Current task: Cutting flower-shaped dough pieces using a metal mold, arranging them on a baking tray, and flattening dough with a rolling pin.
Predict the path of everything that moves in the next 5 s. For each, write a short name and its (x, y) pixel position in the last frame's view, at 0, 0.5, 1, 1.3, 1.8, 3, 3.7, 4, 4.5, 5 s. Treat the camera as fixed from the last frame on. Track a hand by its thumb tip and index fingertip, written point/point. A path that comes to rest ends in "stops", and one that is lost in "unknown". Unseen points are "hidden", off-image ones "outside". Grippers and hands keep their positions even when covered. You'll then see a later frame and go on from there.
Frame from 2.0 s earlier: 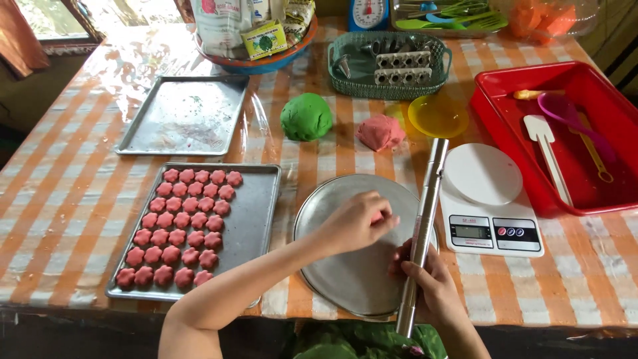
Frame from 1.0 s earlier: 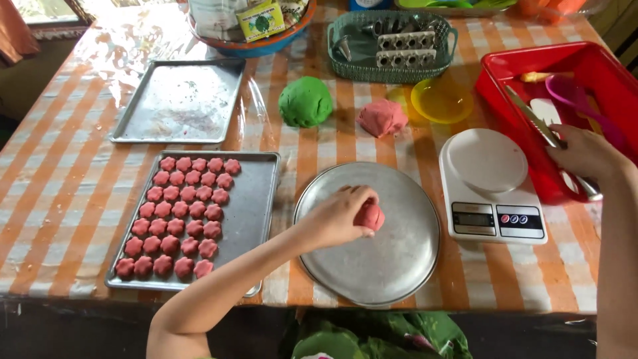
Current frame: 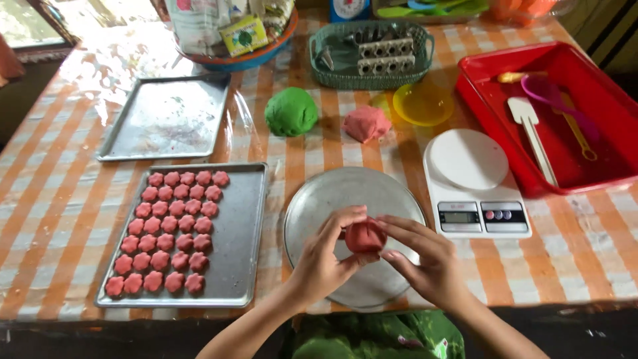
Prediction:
small piece of pink dough: (365, 236) (361, 237) (368, 247) (378, 263) (392, 234) hidden hidden (375, 203) (365, 254) (369, 236)
left hand: (377, 255)/(365, 220) (380, 249)/(374, 214) (362, 235)/(377, 231) (375, 249)/(385, 258) (360, 259)/(329, 212) (362, 273)/(317, 219) (364, 271)/(315, 218) (364, 276)/(317, 223) (364, 269)/(313, 219) (348, 269)/(314, 219)
right hand: (383, 253)/(378, 226) (375, 240)/(362, 231) (377, 248)/(369, 225) (382, 241)/(360, 220) (376, 211)/(360, 211) (335, 287)/(337, 220) (344, 278)/(315, 238) (339, 189)/(348, 157) (355, 257)/(346, 206) (327, 274)/(317, 223)

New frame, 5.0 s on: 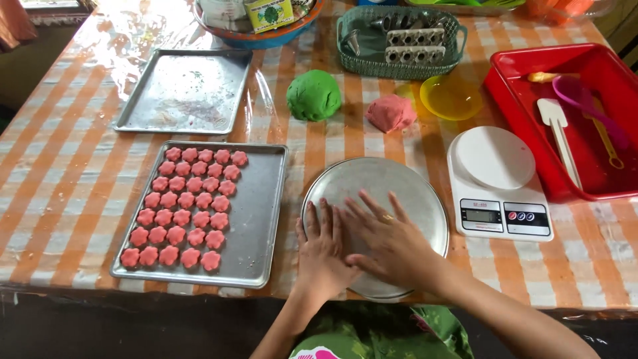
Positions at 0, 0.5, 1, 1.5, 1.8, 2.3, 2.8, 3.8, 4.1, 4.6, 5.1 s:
small piece of pink dough: (389, 228) (393, 211) (397, 196) (408, 214) (386, 198) (407, 195) (409, 232) (400, 205) (398, 199) (391, 224) hidden
left hand: (363, 259)/(335, 206) (379, 262)/(335, 207) (380, 263)/(336, 206) (382, 261)/(338, 206) (380, 253)/(333, 202) (382, 263)/(337, 205) (383, 261)/(338, 204) (377, 254)/(334, 204) (385, 263)/(342, 206) (376, 249)/(334, 202) (367, 255)/(337, 204)
right hand: (347, 262)/(341, 210) (317, 200)/(323, 162) (362, 168)/(358, 146) (387, 195)/(382, 162) (346, 176)/(337, 164) (383, 166)/(380, 140) (393, 248)/(375, 214) (359, 246)/(349, 203) (376, 170)/(370, 150) (383, 224)/(377, 197) (336, 251)/(329, 215)

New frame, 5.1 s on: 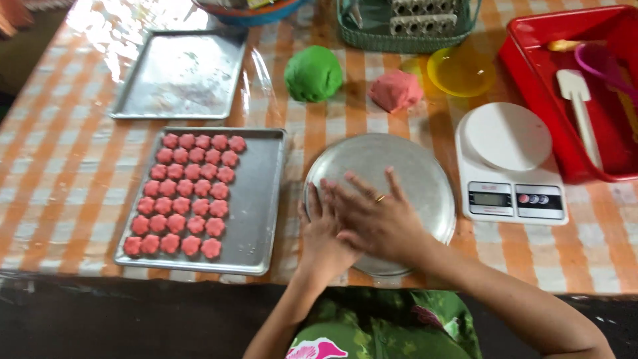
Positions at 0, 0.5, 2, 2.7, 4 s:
small piece of pink dough: hidden hidden (394, 193) (376, 180) (389, 186)
left hand: (370, 241)/(338, 188) (375, 242)/(344, 188) (383, 243)/(338, 189) (380, 237)/(336, 185) (380, 237)/(336, 187)
right hand: (337, 237)/(329, 201) (322, 233)/(315, 185) (371, 196)/(368, 173) (362, 201)/(351, 151) (358, 168)/(351, 154)

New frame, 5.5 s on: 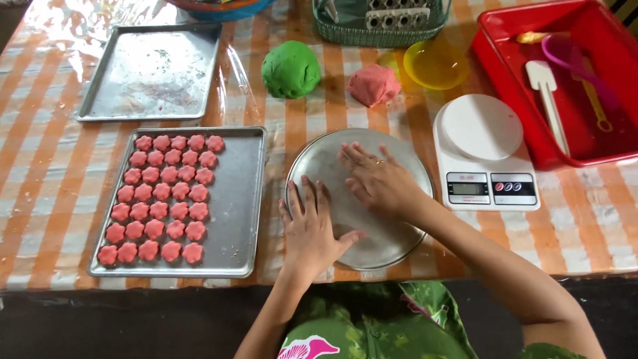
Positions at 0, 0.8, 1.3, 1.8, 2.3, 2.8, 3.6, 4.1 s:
metal rolling pin: hidden hidden hidden hidden hidden (542, 85) (373, 155) (374, 169)
small piece of pink dough: hidden (380, 195) (364, 179) (360, 181) (363, 176) stops
left hand: (366, 237)/(319, 184) (364, 236)/(320, 185) (365, 234)/(321, 185) (365, 235)/(320, 185) (358, 224)/(317, 181) (358, 221)/(329, 188) (324, 167)/(326, 141) (327, 191)/(326, 153)
right hand: (348, 184)/(340, 156) (350, 161)/(333, 152) (363, 193)/(350, 168) (340, 156)/(335, 135) (560, 101)/(562, 92) (554, 106)/(574, 110) (402, 170)/(407, 152) (397, 190)/(403, 154)

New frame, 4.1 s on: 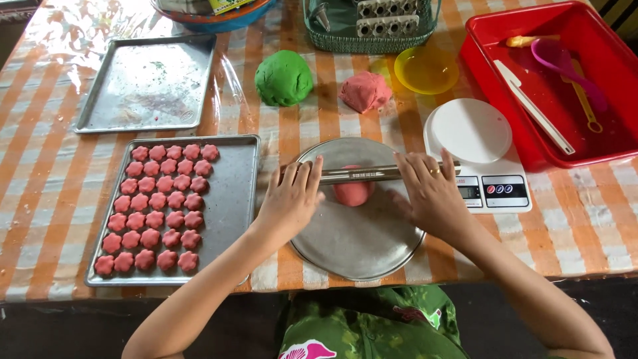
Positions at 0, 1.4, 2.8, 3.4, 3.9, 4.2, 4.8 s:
metal rolling pin: (367, 174) (362, 159) (363, 179) (359, 156) (361, 161) (363, 175) (363, 193)
left hand: (321, 197)/(319, 159) (343, 153)/(322, 156) (351, 193)/(327, 159) (337, 129)/(313, 160) (335, 151)/(326, 146) (330, 186)/(327, 156) (347, 221)/(330, 184)
right hand: (391, 194)/(395, 158) (352, 137)/(356, 119) (359, 168)/(361, 142) (353, 124)/(358, 106) (359, 143)/(366, 140) (364, 174)/(366, 147) (368, 198)/(369, 166)

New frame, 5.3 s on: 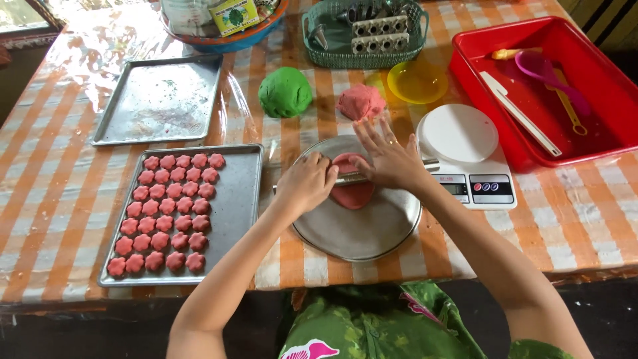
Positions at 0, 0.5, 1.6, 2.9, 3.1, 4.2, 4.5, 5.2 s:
metal rolling pin: (357, 177) (352, 159) (357, 165) (359, 200) (382, 138) (347, 191) (346, 195) (344, 177)
round metal plate: (354, 197) (354, 197) (354, 197) (354, 197) (353, 188) (341, 200) stops
left hand: (337, 172)/(325, 170) (327, 134)/(312, 154) (335, 154)/(328, 155) (358, 260)/(358, 228) (363, 277)/(359, 228) (320, 235)/(323, 206) (314, 205)/(312, 188) (325, 169)/(315, 161)
right hand: (352, 160)/(352, 123) (350, 128)/(348, 108) (359, 144)/(362, 140) (396, 203)/(386, 189) (393, 179)/(413, 171) (364, 201)/(361, 185) (367, 205)/(360, 186) (353, 155)/(358, 146)

